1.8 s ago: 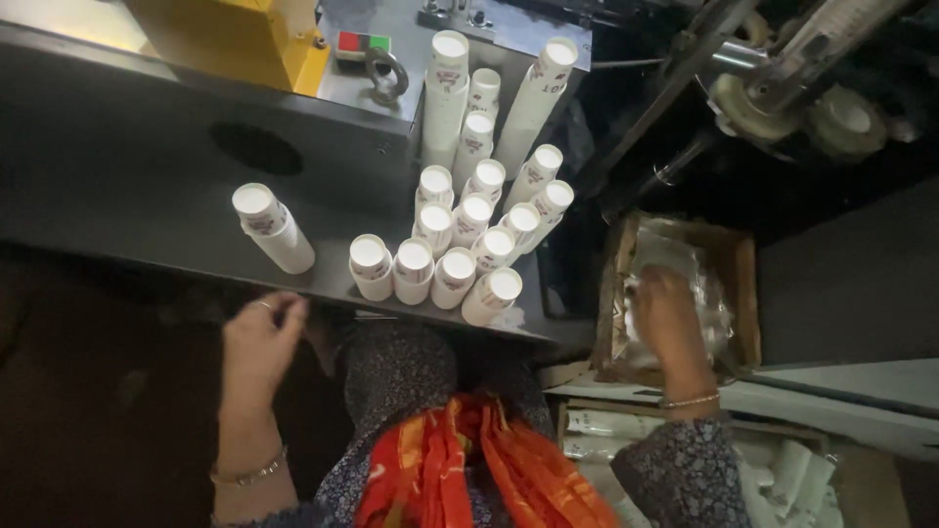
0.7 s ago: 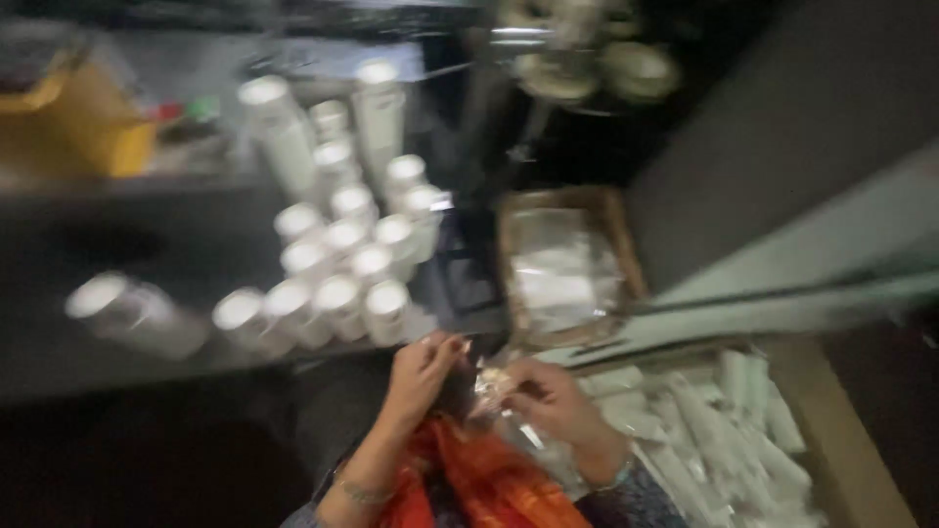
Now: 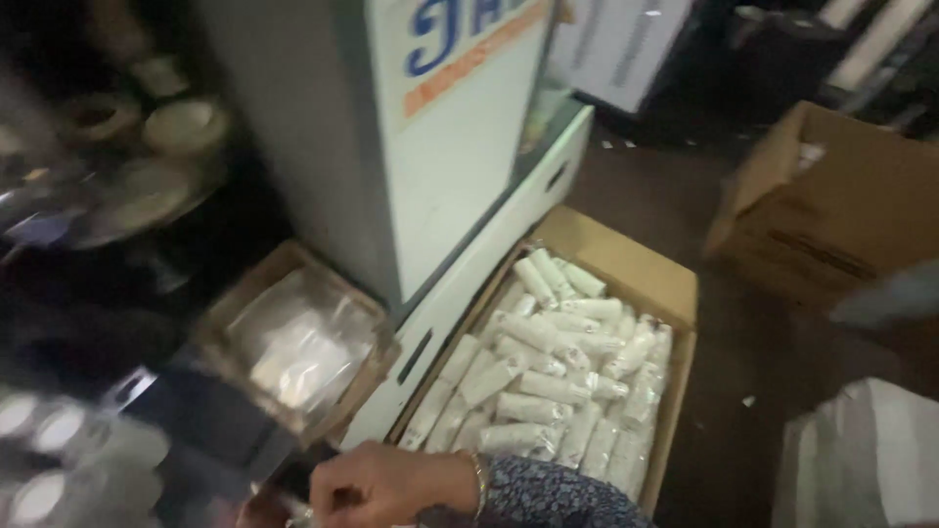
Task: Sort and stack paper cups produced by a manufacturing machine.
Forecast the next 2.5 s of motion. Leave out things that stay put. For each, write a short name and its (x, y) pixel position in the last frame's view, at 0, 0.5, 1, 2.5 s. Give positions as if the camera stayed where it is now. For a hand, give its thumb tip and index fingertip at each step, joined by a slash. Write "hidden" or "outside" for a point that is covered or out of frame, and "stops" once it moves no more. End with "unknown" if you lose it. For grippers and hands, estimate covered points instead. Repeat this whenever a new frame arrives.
clear plastic sleeve: (293, 513) (372, 508) (318, 482) outside
left hand: (262, 506)/(274, 495) (296, 503)/(302, 517) outside/(339, 520) outside
right hand: (330, 524)/(334, 515) (363, 469)/(367, 465) (329, 442)/(341, 433) outside

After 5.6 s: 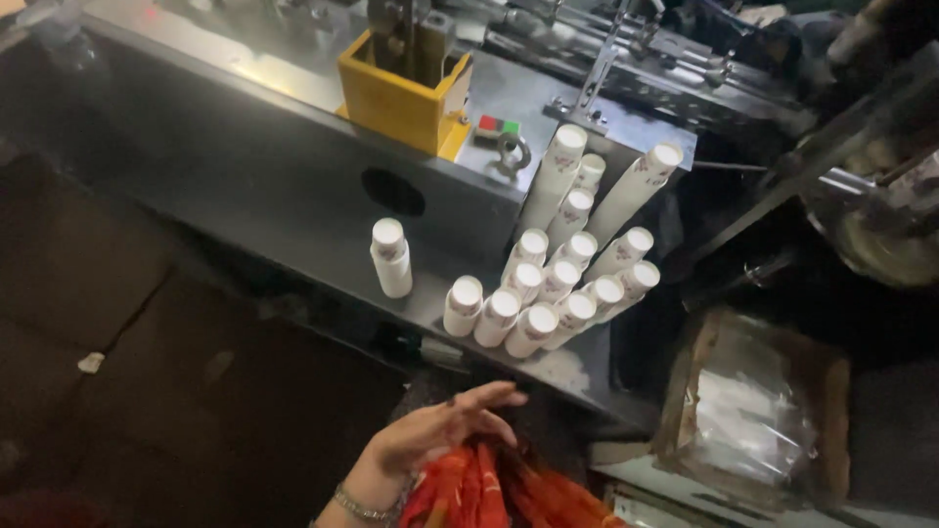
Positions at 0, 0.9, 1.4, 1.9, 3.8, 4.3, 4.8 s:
tall stack of white paper cups: hidden (576, 376) (571, 366) (563, 369) (595, 327) stops
short stack of printed paper cups: hidden hidden hidden hidden (925, 193) (933, 189) outside
left hand: (456, 386)/(506, 383) (551, 409)/(543, 378) (547, 384)/(539, 396) (559, 398)/(555, 418) (452, 374)/(446, 372) (479, 341)/(470, 337) (484, 330)/(470, 325)
right hand: (817, 381)/(802, 321) (571, 395)/(578, 352) (572, 381)/(585, 346) (567, 381)/(584, 347) outside (935, 224)/outside (898, 229)/outside

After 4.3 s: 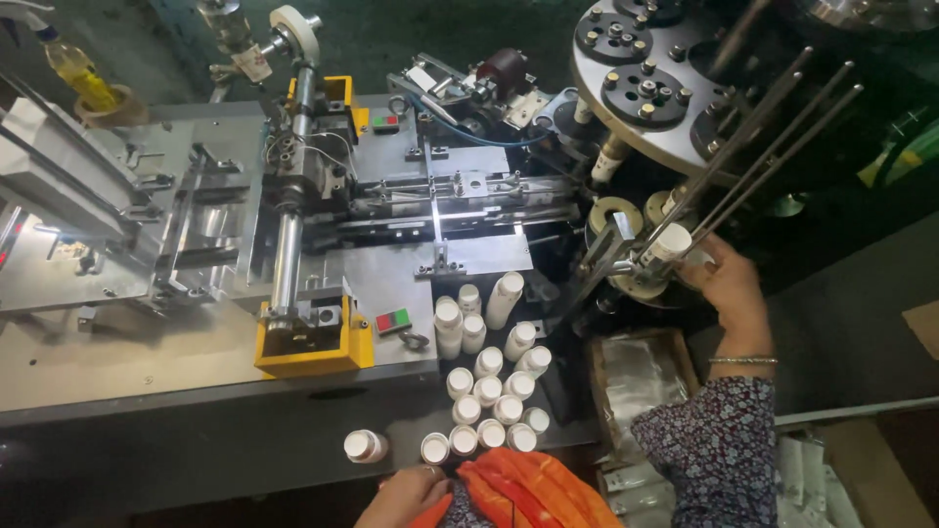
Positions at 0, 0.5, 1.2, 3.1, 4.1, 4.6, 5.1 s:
short stack of printed paper cups: (666, 248) (671, 250) (670, 253) hidden (417, 421) (431, 409) (435, 407)
left hand: (448, 489)/(440, 484) (447, 476)/(436, 475) (443, 473)/(433, 471) (438, 477)/(424, 480) (405, 437)/(414, 429) (407, 435)/(423, 432) (406, 442)/(425, 436)
right hand: (679, 265)/(694, 230) (662, 278)/(689, 229) (657, 283)/(691, 230) outside/(542, 484) (429, 458)/(411, 401) (440, 429)/(437, 387) (449, 422)/(442, 379)

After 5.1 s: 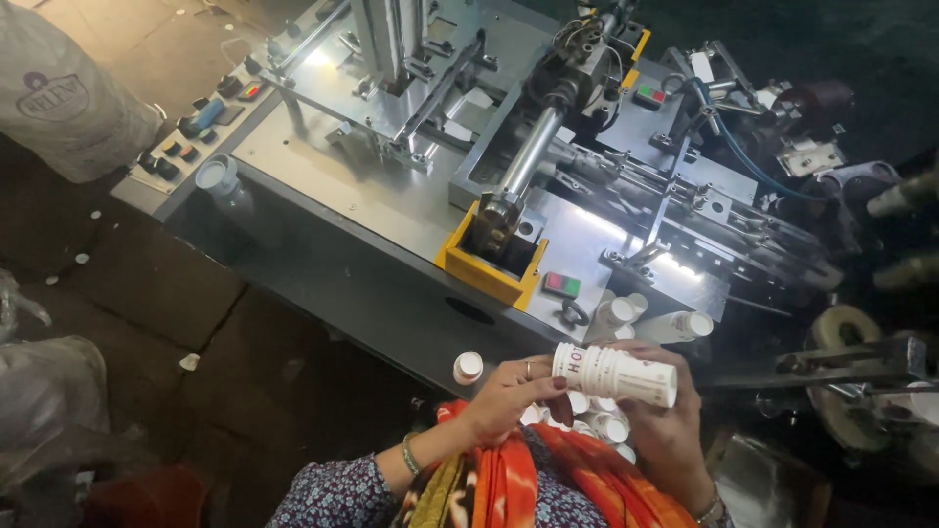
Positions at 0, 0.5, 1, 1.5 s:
short stack of printed paper cups: (615, 375) (615, 379) (624, 382) (676, 338)
left hand: (560, 383)/(576, 389) (559, 384)/(573, 394) (556, 388)/(571, 397) (554, 395)/(563, 404)
right hand: (617, 397)/(636, 355) (601, 404)/(628, 360) (627, 399)/(643, 358) (660, 356)/(691, 325)

